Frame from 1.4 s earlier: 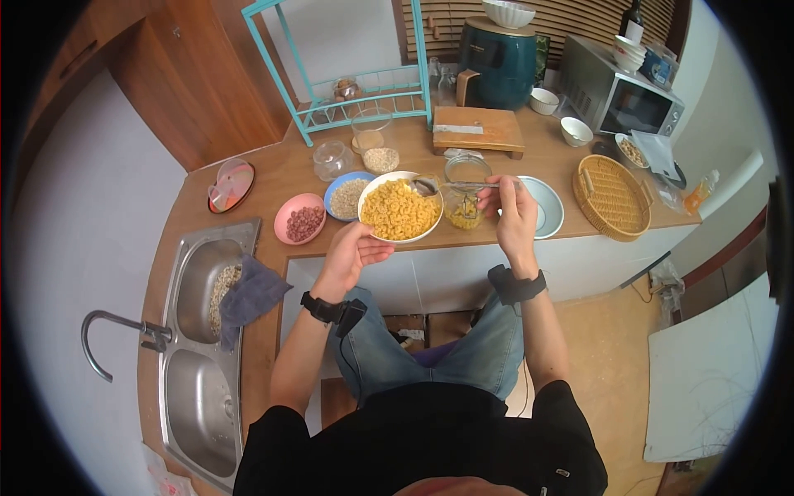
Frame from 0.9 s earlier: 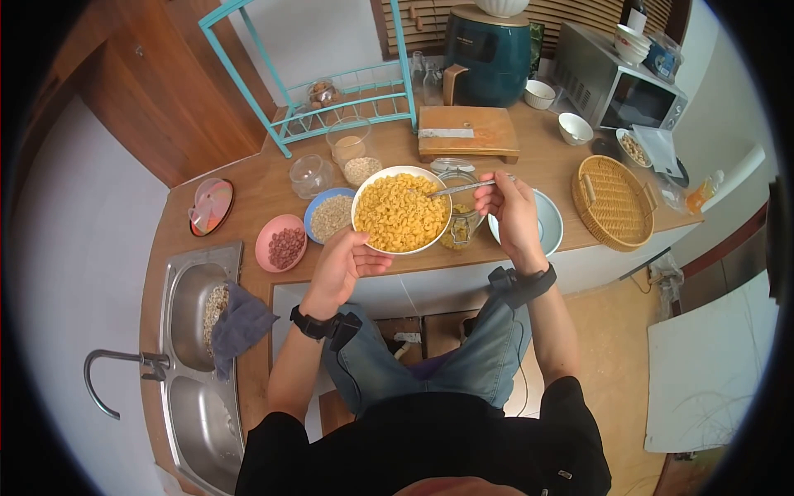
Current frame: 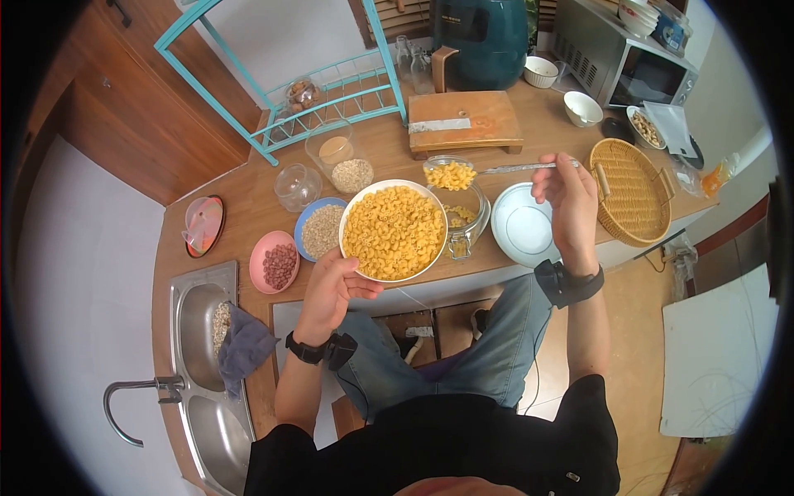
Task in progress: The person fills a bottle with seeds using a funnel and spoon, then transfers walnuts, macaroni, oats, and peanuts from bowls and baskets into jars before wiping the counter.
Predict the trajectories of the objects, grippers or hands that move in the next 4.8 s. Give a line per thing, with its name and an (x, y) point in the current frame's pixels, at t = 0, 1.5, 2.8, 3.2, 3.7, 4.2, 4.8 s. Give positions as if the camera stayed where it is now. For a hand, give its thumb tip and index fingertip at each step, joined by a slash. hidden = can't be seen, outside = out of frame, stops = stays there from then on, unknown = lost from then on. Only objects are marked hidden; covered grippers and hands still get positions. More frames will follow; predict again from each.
white bowl of macaroni: (393, 232) (396, 236) (407, 204) (411, 213) (414, 211) (400, 208) (391, 196)
long metal spoon: (496, 170) (452, 209) (479, 186) (484, 194) (483, 196) (487, 181) (481, 210)
left hand: (352, 260)/(367, 248) (358, 262)/(375, 251) (359, 202)/(384, 203) (365, 205)/(389, 207) (367, 198)/(391, 201) (352, 185)/(373, 193) (345, 174)/(365, 180)
right hand: (565, 156)/(542, 160) (506, 196)/(482, 200) (534, 187)/(513, 187) (536, 194)/(516, 193) (538, 201)/(519, 200) (556, 195)/(536, 189) (524, 213)/(513, 208)

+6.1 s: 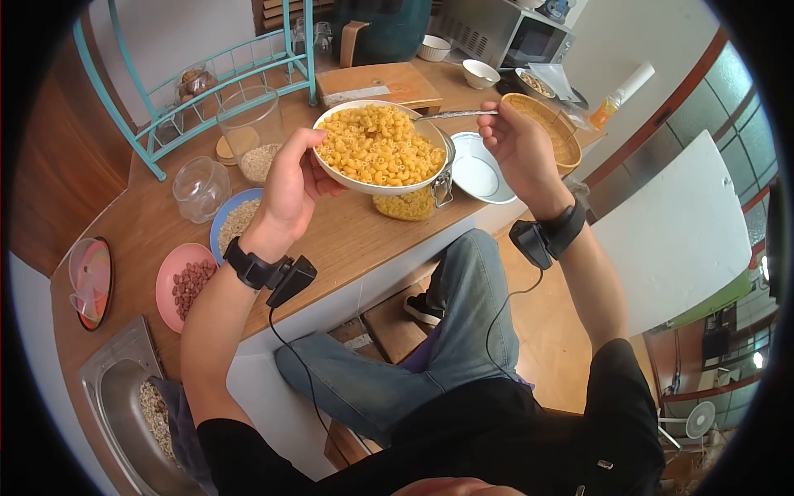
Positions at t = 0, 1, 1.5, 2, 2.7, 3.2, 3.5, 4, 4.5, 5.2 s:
white bowl of macaroni: (380, 148) (367, 158) (370, 160) (374, 161) (367, 162) (364, 162) (365, 163) (378, 163) (366, 161) (359, 152)
long metal spoon: (437, 115) (476, 117) (451, 118) (427, 139) (459, 113) (476, 124) (473, 112) (435, 138) (451, 118) (484, 109)
left hand: (316, 128)/(340, 139) (311, 122)/(337, 131) (311, 128)/(334, 141) (313, 131)/(337, 144) (309, 127)/(336, 137) (306, 126)/(336, 135) (308, 128)/(340, 136) (317, 130)/(338, 146) (306, 125)/(335, 135) (299, 125)/(325, 133)
right hand: (506, 105)/(485, 108) (543, 104)/(522, 107) (536, 104)/(504, 107) (486, 120)/(465, 127) (529, 104)/(509, 106) (536, 112)/(514, 117) (553, 116)/(520, 113) (503, 116)/(480, 124) (524, 108)/(503, 111) (566, 123)/(533, 115)

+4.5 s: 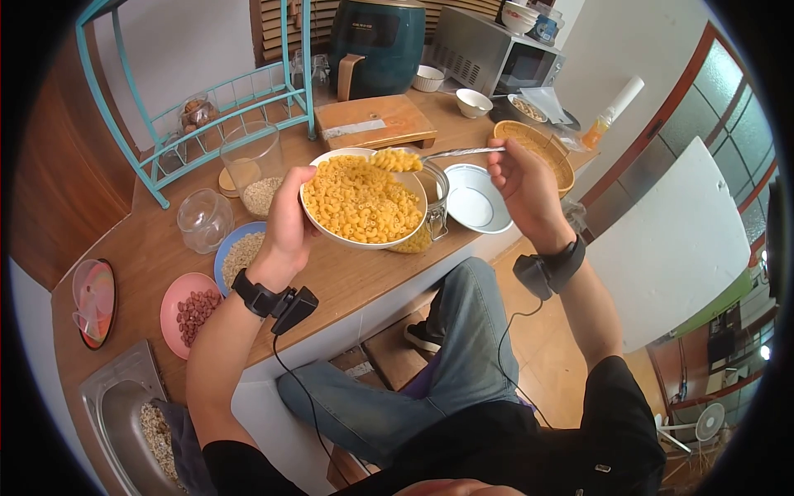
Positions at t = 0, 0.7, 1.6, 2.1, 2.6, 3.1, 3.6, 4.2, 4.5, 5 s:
white bowl of macaroni: (363, 198) (357, 189) (370, 197) (356, 191) (354, 191) (364, 200) (375, 204) (354, 193) (347, 189) (358, 200)
long metal spoon: (444, 154) (474, 147) (425, 171) (463, 149) (478, 146) (451, 173) (424, 191) (450, 154) (466, 163) (447, 173)
left hand: (307, 165)/(334, 174) (300, 164)/(325, 172) (313, 166)/(335, 180) (299, 164)/(323, 171) (300, 160)/(328, 166) (306, 165)/(332, 176) (319, 173)/(344, 181) (300, 161)/(325, 171) (292, 158)/(318, 165) (302, 164)/(337, 162)
right hand: (513, 140)/(493, 145) (551, 156)/(521, 150) (493, 149)/(471, 157) (528, 138)/(510, 141) (551, 154)/(523, 151) (529, 140)/(502, 155) (481, 159)/(462, 170) (515, 139)/(498, 144) (530, 147)/(509, 153) (523, 181)/(492, 182)

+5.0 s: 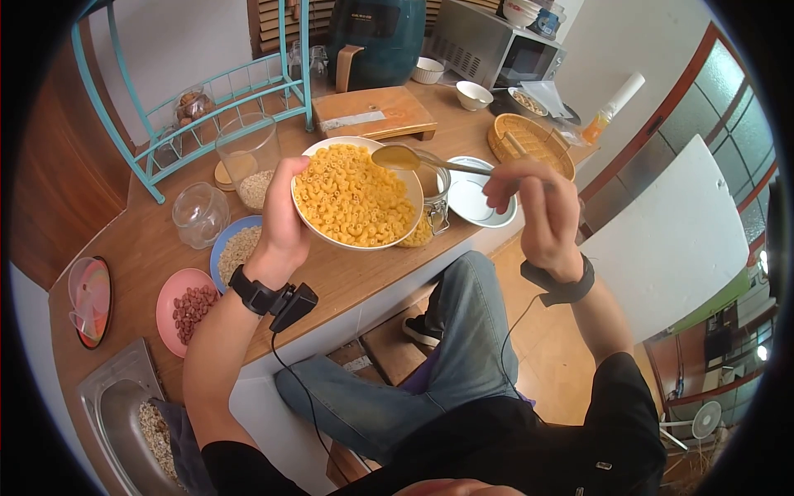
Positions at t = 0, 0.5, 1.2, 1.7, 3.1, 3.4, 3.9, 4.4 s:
white bowl of macaroni: (357, 193) (368, 201) (357, 193) (350, 186) (355, 192) (351, 187) (361, 192) (372, 201)
long metal spoon: (452, 166) (432, 186) (453, 148) (465, 157) (456, 146) (461, 161) (450, 161) (421, 181)
right hand: (530, 176)/(498, 176) (498, 151)/(474, 164) (528, 136)/(506, 139) (526, 157)/(504, 155) (527, 142)/(506, 144) (526, 148)/(504, 151) (528, 148)/(499, 154) (483, 156)/(461, 165)

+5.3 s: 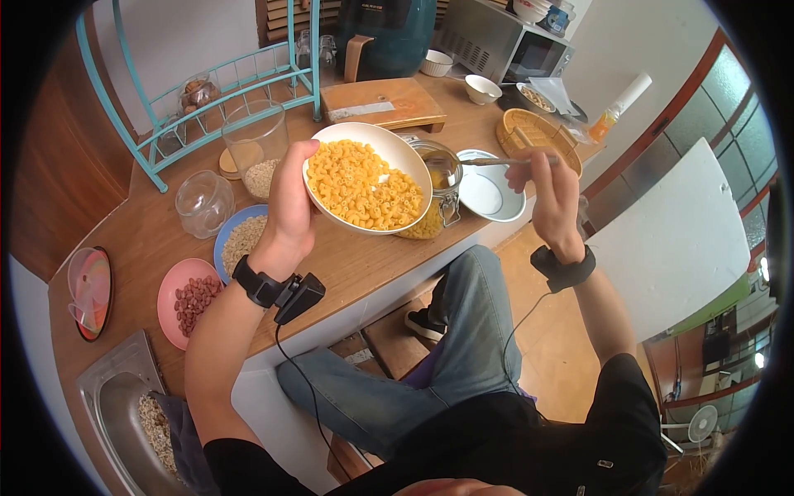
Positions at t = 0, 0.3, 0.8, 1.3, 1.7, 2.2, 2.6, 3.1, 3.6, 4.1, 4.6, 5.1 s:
white bowl of macaroni: (367, 179) (371, 182) (379, 189) (384, 194) (358, 174) (365, 178) (381, 187) (385, 192) (367, 180) (380, 186) (387, 190) (377, 183)
long metal spoon: (481, 161) (465, 157) (455, 177) (443, 161) (486, 136) (485, 137) (437, 155) (430, 172) (479, 147) (466, 156) (445, 182) (454, 147)
left hand: (310, 139)/(343, 141) (313, 143)/(345, 145) (321, 145)/(356, 148) (331, 147)/(366, 154) (301, 139)/(332, 136) (307, 141)/(340, 139) (322, 144)/(360, 146) (329, 147)/(364, 154) (313, 141)/(346, 141) (321, 144)/(357, 146) (329, 147)/(362, 152) (319, 139)/(353, 144)
right hand: (537, 155)/(518, 156) (541, 162)/(516, 160) (523, 142)/(500, 155) (518, 139)/(498, 145) (557, 128)/(539, 129) (566, 156)/(534, 146) (517, 148)/(487, 149) (510, 157)/(488, 160) (547, 145)/(527, 145) (552, 159)/(524, 154) (510, 155)/(486, 164) (532, 136)/(510, 139)

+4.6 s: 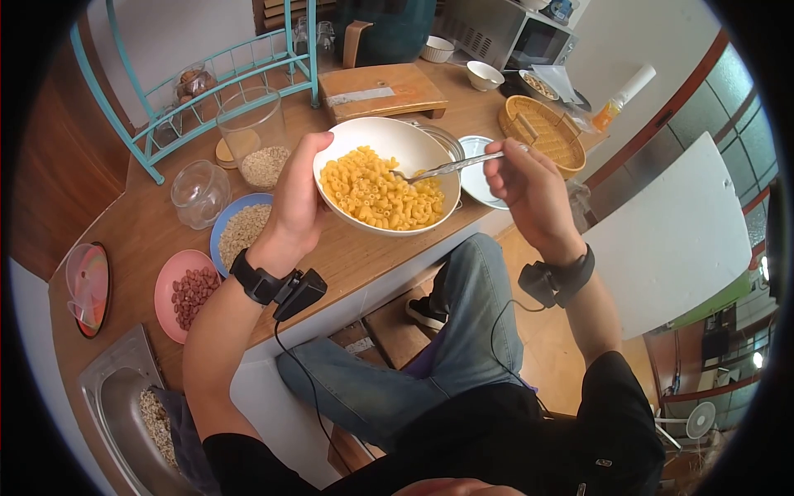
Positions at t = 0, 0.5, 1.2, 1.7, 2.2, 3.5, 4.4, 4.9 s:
white bowl of macaroni: (386, 176) (375, 169) (373, 171) (380, 175) (393, 189) (383, 177) (365, 163) (368, 166)
long metal spoon: (447, 169) (456, 132) (485, 123) (469, 166) (433, 175) (429, 158) (479, 122) (481, 135)
left hand: (325, 132)/(360, 138) (314, 124)/(351, 129) (313, 126)/(351, 128) (319, 129)/(354, 136) (336, 136)/(368, 147) (321, 130)/(363, 133) (306, 122)/(342, 123) (307, 125)/(342, 126)
right hand: (515, 141)/(490, 150) (537, 122)/(514, 124) (578, 137)/(546, 127) (548, 135)/(522, 145) (511, 148)/(486, 155) (520, 157)/(490, 156) (558, 125)/(536, 123) (565, 154)/(535, 142)

